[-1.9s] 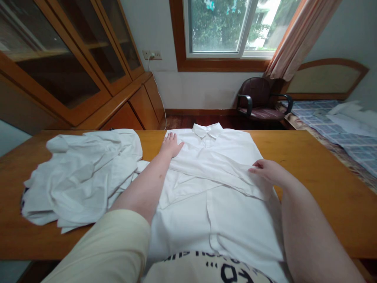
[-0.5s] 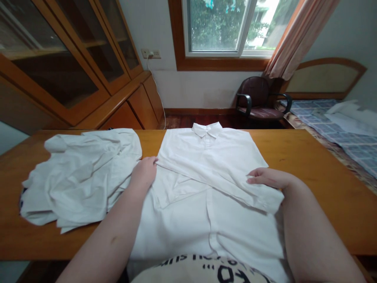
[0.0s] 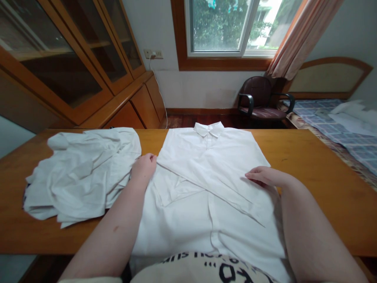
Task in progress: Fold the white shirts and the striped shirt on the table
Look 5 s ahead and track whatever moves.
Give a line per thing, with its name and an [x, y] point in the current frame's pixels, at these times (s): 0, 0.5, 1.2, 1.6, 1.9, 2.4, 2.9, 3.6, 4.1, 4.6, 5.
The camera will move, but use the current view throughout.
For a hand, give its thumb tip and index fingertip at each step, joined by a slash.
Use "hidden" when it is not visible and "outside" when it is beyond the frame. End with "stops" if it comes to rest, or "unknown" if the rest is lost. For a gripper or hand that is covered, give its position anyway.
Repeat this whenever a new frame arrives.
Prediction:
left hand: [155, 157]/[154, 159] [153, 158]/[154, 160] [164, 145]/[164, 147] [167, 148]/[163, 154] [166, 148]/[163, 151] [185, 154]/[183, 144] [185, 153]/[183, 143] unknown
right hand: [243, 177]/[251, 184] [243, 180]/[251, 181] [241, 172]/[247, 177] [243, 177]/[251, 179] [243, 176]/[251, 179] [253, 194]/[249, 187] [247, 189]/[249, 187] [228, 192]/[230, 170] [216, 185]/[215, 170] [202, 166]/[205, 152] [223, 159]/[228, 148]

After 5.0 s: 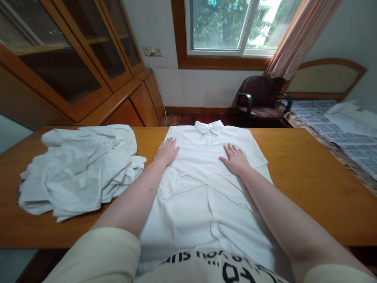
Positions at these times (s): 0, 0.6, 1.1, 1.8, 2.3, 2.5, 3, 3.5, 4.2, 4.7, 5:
left hand: [178, 148]/[175, 140] [155, 145]/[155, 142] [163, 146]/[162, 147] [158, 145]/[161, 150] unknown
right hand: [220, 157]/[225, 146] [253, 146]/[259, 145] [262, 146]/[258, 150] [255, 152]/[257, 154] [254, 150]/[254, 155] [253, 151]/[254, 154] [254, 144]/[255, 145] [258, 150]/[259, 149] [265, 158]/[260, 154] unknown

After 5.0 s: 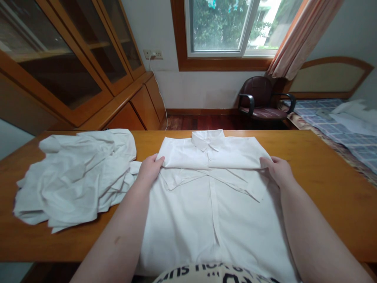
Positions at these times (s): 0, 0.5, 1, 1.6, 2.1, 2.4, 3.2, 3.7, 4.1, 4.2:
left hand: [164, 157]/[164, 159] [158, 164]/[160, 165] unknown
right hand: [261, 159]/[261, 160] [264, 167]/[263, 168] [271, 159]/[268, 163] [267, 160]/[267, 160] [268, 160]/[269, 158] [265, 156]/[267, 154] [262, 164]/[259, 164] [266, 165]/[263, 166] [270, 162]/[265, 158] [269, 162]/[264, 159]

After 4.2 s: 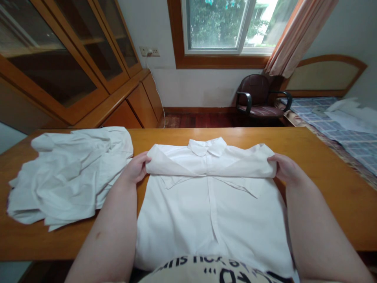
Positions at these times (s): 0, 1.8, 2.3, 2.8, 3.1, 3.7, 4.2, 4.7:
white collared button-up shirt: [211, 195] [210, 186] stops
left hand: [153, 159]/[156, 155] [157, 145]/[164, 148] [167, 164]/[170, 159] [174, 168]/[173, 170] [202, 197]/[208, 196] [219, 225]/[229, 222] [191, 167]/[184, 151] [192, 171]/[188, 158]
right hand: [266, 158]/[261, 155] [256, 152]/[253, 153] [260, 159]/[259, 156] [253, 164]/[256, 167] [249, 160]/[249, 163] [248, 160]/[244, 164] [247, 174]/[240, 164] [246, 173]/[239, 163]

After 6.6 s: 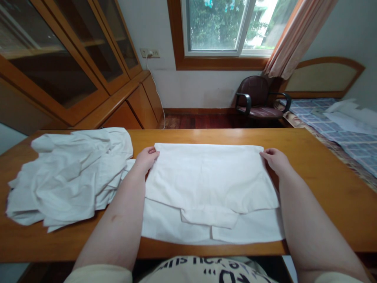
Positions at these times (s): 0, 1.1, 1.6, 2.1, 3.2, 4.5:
white collared button-up shirt: [210, 189] [211, 188] [210, 188] [210, 188] [212, 186] [209, 172]
left hand: [160, 153]/[158, 148] [158, 154]/[158, 157] [158, 155]/[157, 157] [157, 154]/[152, 153] [182, 157]/[179, 147] [182, 147]/[179, 139]
right hand: [260, 154]/[263, 156] [263, 151]/[262, 150] [264, 150]/[261, 148] [257, 150]/[258, 144] [247, 150]/[253, 142] [231, 153]/[235, 144]

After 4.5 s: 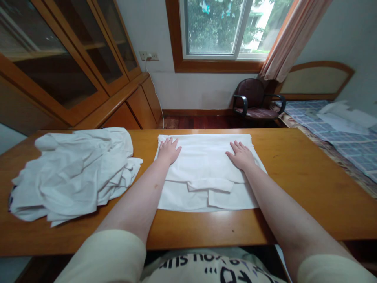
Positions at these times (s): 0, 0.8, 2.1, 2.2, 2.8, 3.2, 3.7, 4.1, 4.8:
left hand: [181, 146]/[178, 139] [180, 164]/[177, 152] [166, 152]/[169, 149] [158, 151]/[159, 148] [159, 155]/[156, 153] [157, 151]/[158, 151] [160, 153]/[159, 156] [160, 155]/[160, 150] [161, 159]/[162, 152]
right hand: [227, 152]/[231, 143] [229, 151]/[231, 144] [252, 154]/[253, 150] [252, 154]/[255, 151] [252, 155]/[253, 154] [257, 147]/[256, 148] [252, 149]/[250, 152] [254, 155]/[253, 154] [251, 154]/[251, 152]

